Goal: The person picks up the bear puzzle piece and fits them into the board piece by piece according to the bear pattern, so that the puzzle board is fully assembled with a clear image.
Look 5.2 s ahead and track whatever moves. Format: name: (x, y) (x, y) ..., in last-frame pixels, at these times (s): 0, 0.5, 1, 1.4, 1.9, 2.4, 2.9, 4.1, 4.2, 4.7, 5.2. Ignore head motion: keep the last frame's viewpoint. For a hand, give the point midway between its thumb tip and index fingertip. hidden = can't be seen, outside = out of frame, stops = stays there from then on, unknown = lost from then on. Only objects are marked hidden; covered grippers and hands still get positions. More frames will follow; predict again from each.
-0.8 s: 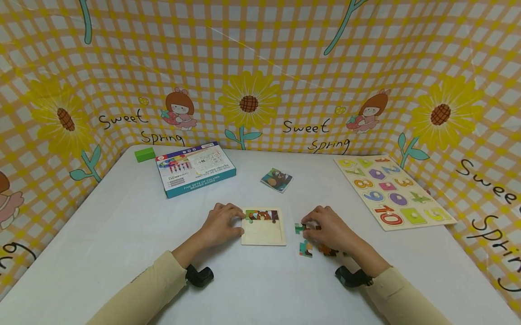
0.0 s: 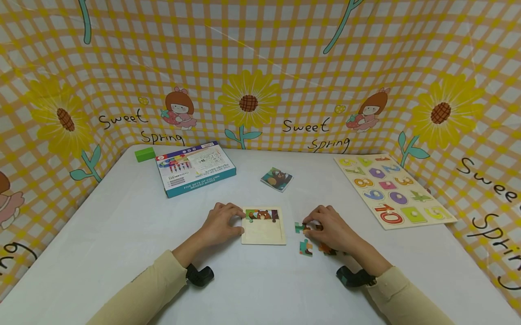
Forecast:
green and teal puzzle piece: (300, 227) (299, 226) (279, 225) (263, 224) (254, 224) stops
right hand: (317, 228) (315, 225) (297, 222) (281, 221) (272, 221) (268, 222) (268, 223) (268, 222) (269, 223) (269, 223) (279, 218)

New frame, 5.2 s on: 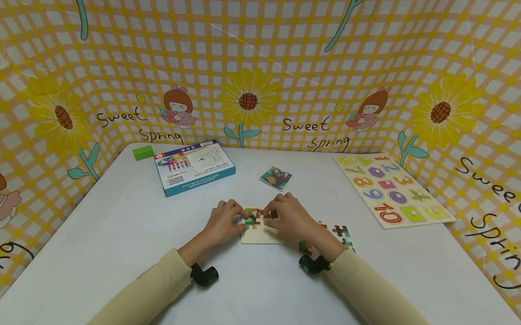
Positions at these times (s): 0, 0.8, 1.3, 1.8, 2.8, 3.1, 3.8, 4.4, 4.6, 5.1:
orange and brown bear-belly puzzle piece: (323, 225) (323, 227) (322, 228) (322, 228) (319, 226) (311, 223) (279, 222) (264, 222) stops
right hand: (278, 218) (326, 223) (337, 228) (339, 229) (337, 226) (328, 223) (297, 219) (283, 221) stops

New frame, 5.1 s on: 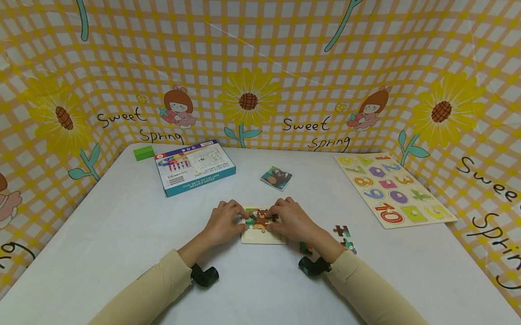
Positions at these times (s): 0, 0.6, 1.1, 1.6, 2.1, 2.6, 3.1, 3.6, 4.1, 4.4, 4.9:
right hand: (280, 222) (281, 223) (280, 222) (280, 223) (280, 223) (280, 223) (283, 222) (313, 217) (344, 224) (354, 228) (359, 230)

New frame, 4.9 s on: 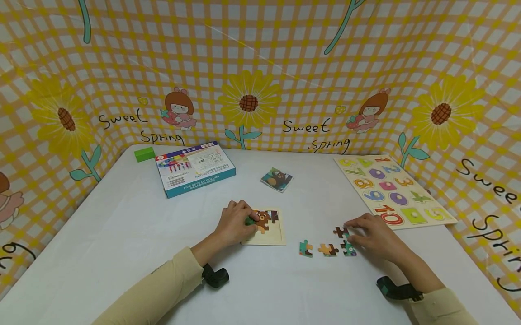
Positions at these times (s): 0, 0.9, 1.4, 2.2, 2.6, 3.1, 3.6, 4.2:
dark brown and teal puzzle piece: (341, 232) (339, 231) (314, 221) (276, 222) stops
left hand: (271, 223) (271, 223) (271, 223) (271, 223) (271, 223) (271, 223) (277, 222) (283, 223)
right hand: (359, 231) (357, 230) (332, 220) (295, 221) (291, 223) stops

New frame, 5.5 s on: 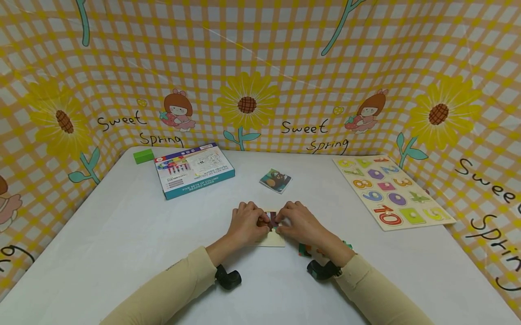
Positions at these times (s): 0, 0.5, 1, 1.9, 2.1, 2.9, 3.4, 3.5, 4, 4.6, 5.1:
teal and orange corner puzzle piece: (304, 250) (304, 250) (304, 250) (304, 250) (304, 250) (305, 249) (305, 249) (305, 249) (285, 240) (256, 234) (252, 234)
left hand: (281, 224) (274, 223) (257, 233) stops
right hand: (291, 226) (291, 226) (290, 225) (308, 232) (314, 239) (322, 252) (322, 252) (322, 251) (303, 241) (276, 234) (270, 235)

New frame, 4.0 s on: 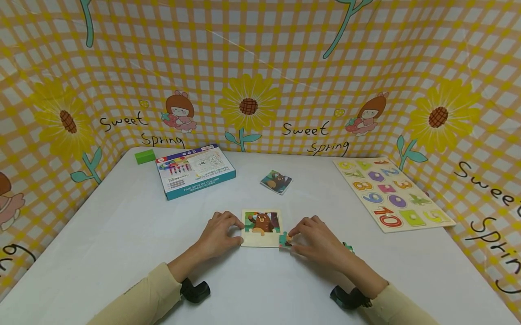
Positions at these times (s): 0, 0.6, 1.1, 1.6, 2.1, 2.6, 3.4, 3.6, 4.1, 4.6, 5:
teal and orange corner puzzle piece: (286, 241) (256, 235) (253, 235) stops
right hand: (304, 242) (276, 235) (271, 235) stops

